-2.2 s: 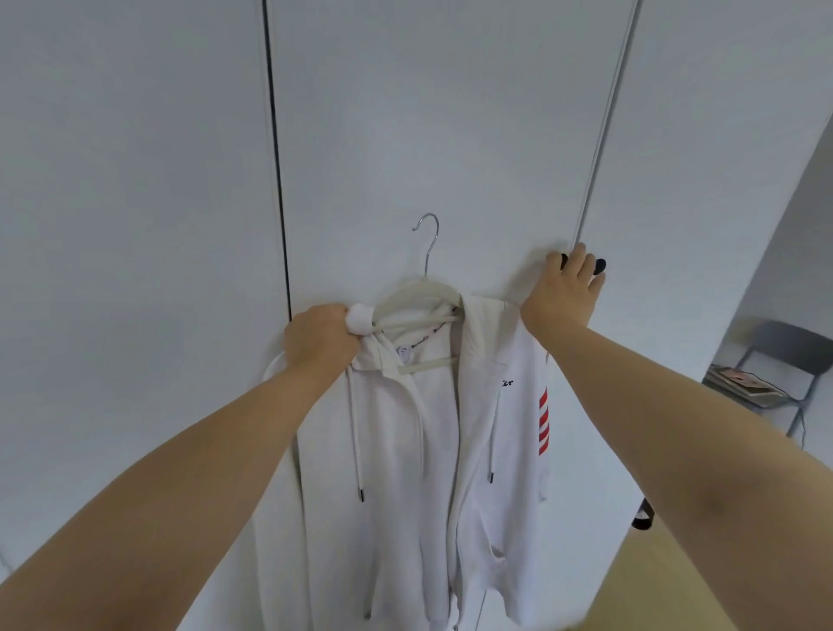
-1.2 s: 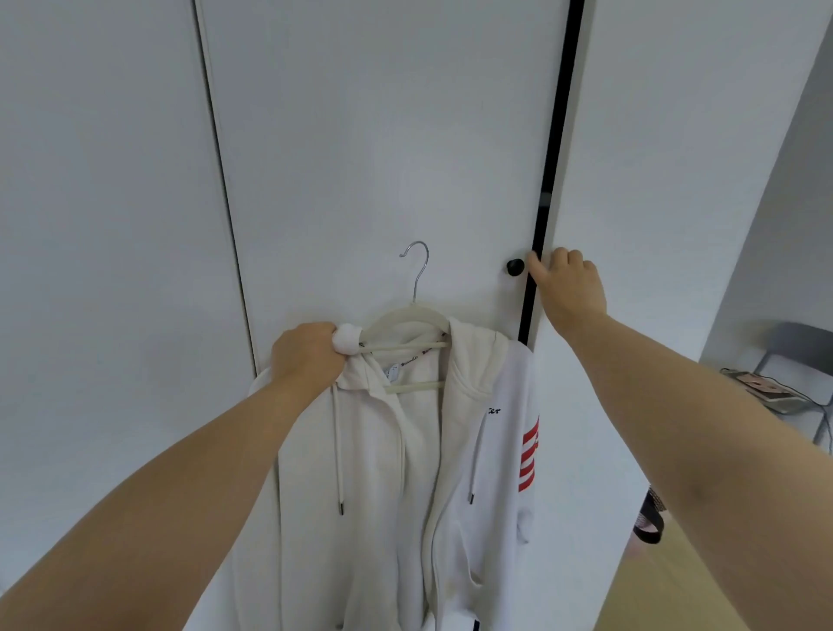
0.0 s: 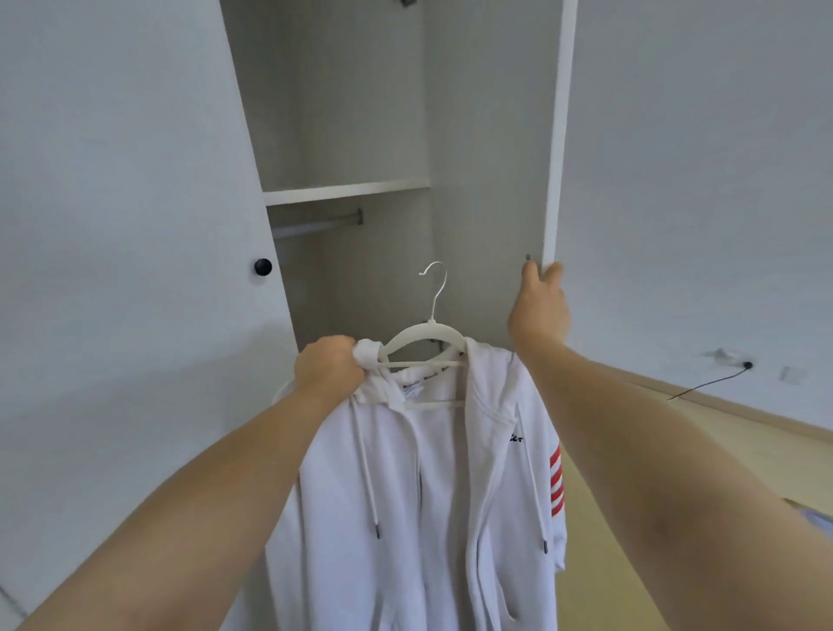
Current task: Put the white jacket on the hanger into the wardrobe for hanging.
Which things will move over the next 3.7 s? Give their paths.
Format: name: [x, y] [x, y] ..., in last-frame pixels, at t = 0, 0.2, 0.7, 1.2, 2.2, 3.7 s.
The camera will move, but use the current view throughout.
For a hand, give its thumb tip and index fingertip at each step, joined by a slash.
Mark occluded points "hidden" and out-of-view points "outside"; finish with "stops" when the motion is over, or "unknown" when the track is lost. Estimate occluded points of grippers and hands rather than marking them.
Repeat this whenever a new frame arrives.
white hooded jacket on hanger: [419, 488] [449, 462] [491, 404] [459, 395] [385, 336] [376, 326]
white wardrobe door: [492, 247] [508, 242] [527, 225] [493, 270] stops
left hand: [354, 360]/[353, 365] [392, 341]/[389, 344] [439, 312]/[436, 313] [409, 301]/[405, 304] [335, 278]/[325, 276] [306, 253]/[297, 221]
right hand: [538, 309]/[532, 273] [572, 296]/[570, 259] [603, 281]/[602, 251] [536, 326]/[545, 310] [399, 260]/[405, 260] [375, 257]/[380, 260]

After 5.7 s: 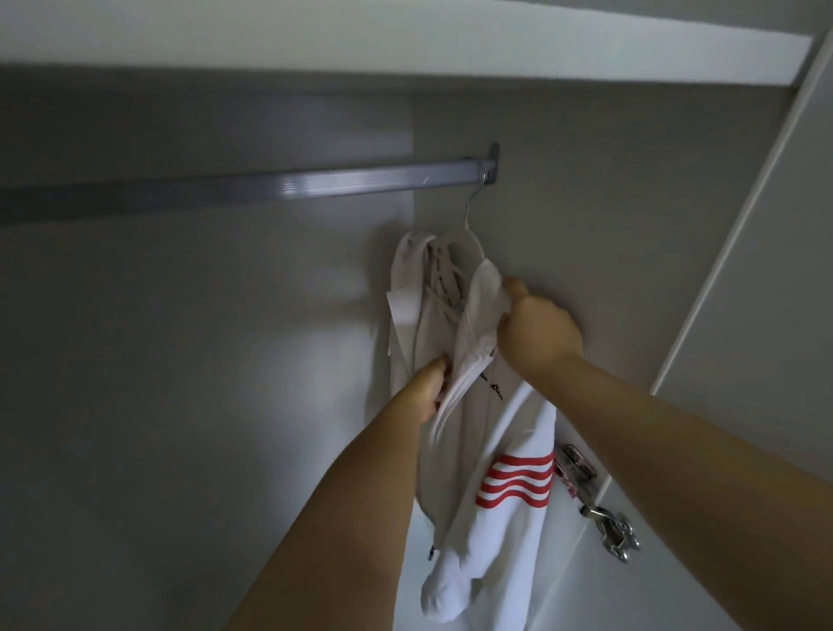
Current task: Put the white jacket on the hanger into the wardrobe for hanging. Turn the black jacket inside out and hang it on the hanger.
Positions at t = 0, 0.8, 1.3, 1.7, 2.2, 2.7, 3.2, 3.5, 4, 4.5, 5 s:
white hooded jacket on hanger: [475, 429] [461, 469] [391, 517] [415, 542] [415, 542] hidden hidden hidden hidden hidden hidden
left hand: [433, 341]/[438, 360] [456, 389]/[455, 359] outside/[526, 560] outside unknown
right hand: [513, 314]/[509, 282] [507, 393]/[528, 326] outside/[644, 627] outside unknown

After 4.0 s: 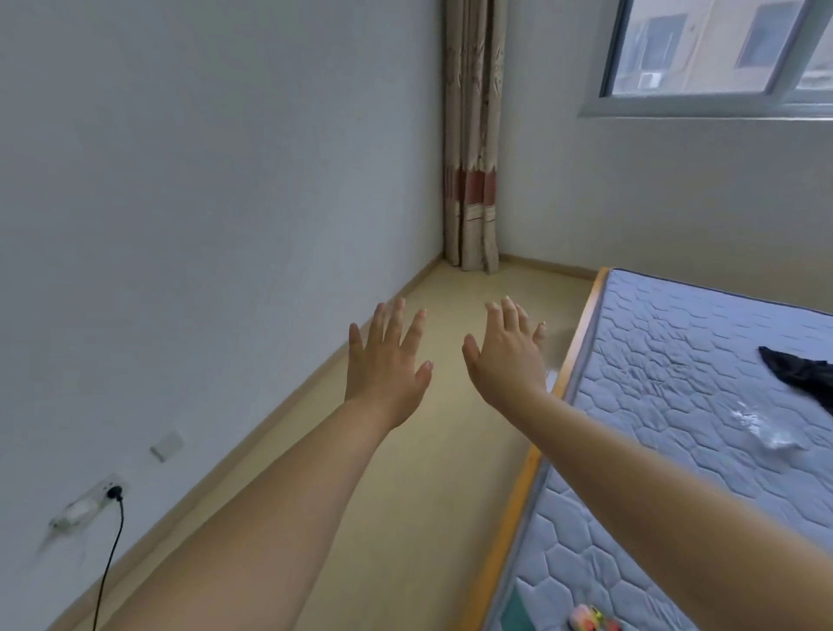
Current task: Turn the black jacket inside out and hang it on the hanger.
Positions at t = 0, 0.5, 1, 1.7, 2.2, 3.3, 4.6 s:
left hand: [429, 352]/[420, 302] [405, 281]/[403, 242] [440, 168]/[438, 136] [497, 121]/[504, 107] [574, 113]/[574, 91] [786, 134]/[811, 117] outside
right hand: [471, 335]/[492, 302] [438, 271]/[458, 249] [461, 174]/[475, 155] [511, 126]/[524, 111] [582, 113]/[597, 104] [796, 142]/[817, 137] outside

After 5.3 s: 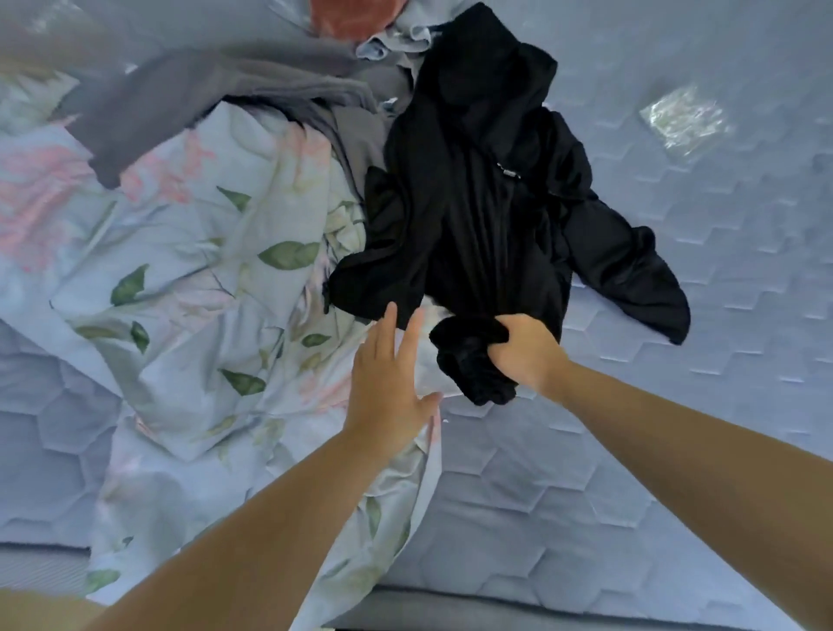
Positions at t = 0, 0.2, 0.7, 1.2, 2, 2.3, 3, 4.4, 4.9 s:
black jacket: [488, 215] [505, 310] [487, 335] [525, 410] [532, 439] [686, 575] outside outside outside
left hand: [441, 388]/[415, 305] [473, 387]/[478, 293] [489, 415]/[486, 377] [560, 423]/[563, 366] [590, 517]/[604, 446] outside/[816, 558] unknown
right hand: [497, 347]/[497, 352] [554, 489]/[564, 496] [538, 399]/[583, 323] [612, 472]/[615, 472] [652, 518]/[651, 501] outside unknown

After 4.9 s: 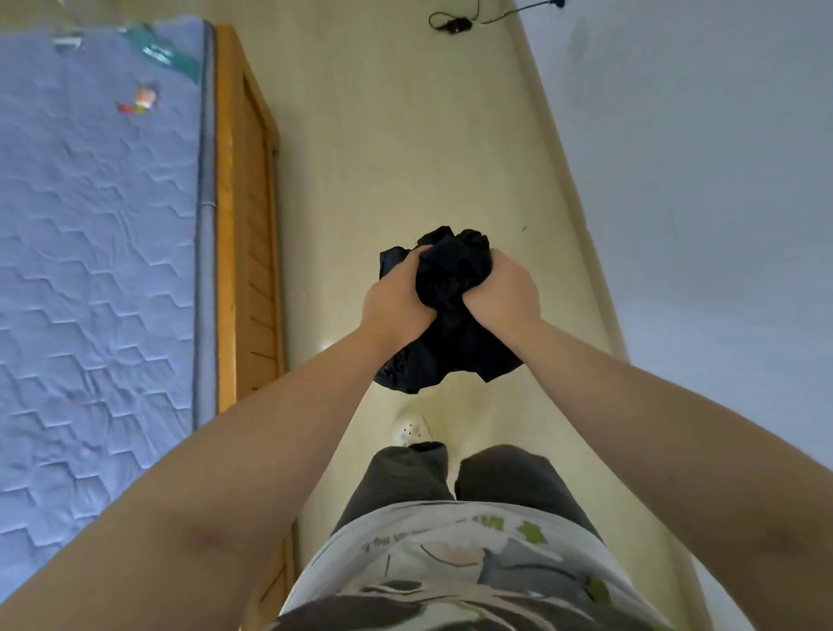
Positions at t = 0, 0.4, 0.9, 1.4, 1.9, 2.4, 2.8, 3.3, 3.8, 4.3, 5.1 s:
black jacket: [446, 310] [372, 118] outside outside outside outside outside outside outside outside outside
left hand: [437, 291]/[435, 248] [359, 102]/[346, 73] outside outside outside outside outside outside outside outside outside
right hand: [466, 274]/[473, 275] [381, 78]/[384, 80] outside outside outside outside outside outside outside outside outside

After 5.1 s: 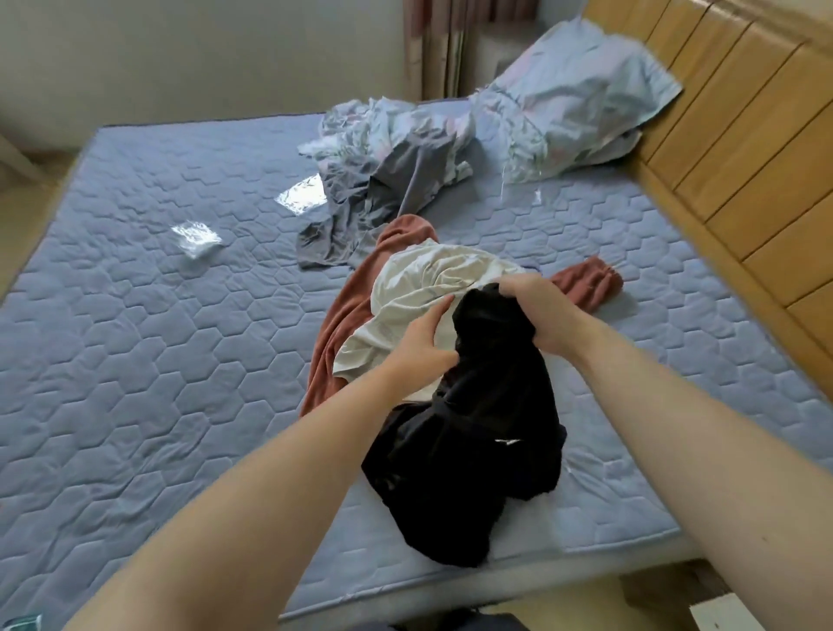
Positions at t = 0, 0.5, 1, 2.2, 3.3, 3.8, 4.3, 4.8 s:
black jacket: [471, 423] [490, 329] [566, 258] [601, 204] [494, 299] [468, 311] [430, 306] [411, 364]
left hand: [460, 356]/[457, 298] [468, 107]/[444, 98] [309, 24]/[319, 34] [523, 249]/[583, 200] outside [307, 85]/[301, 90] [323, 95]/[335, 92] [390, 280]/[367, 267]
right hand: [491, 295]/[491, 298] [601, 71]/[602, 63] outside outside [570, 153]/[590, 128] [666, 140]/[676, 129] outside/[639, 9] [432, 264]/[448, 259]

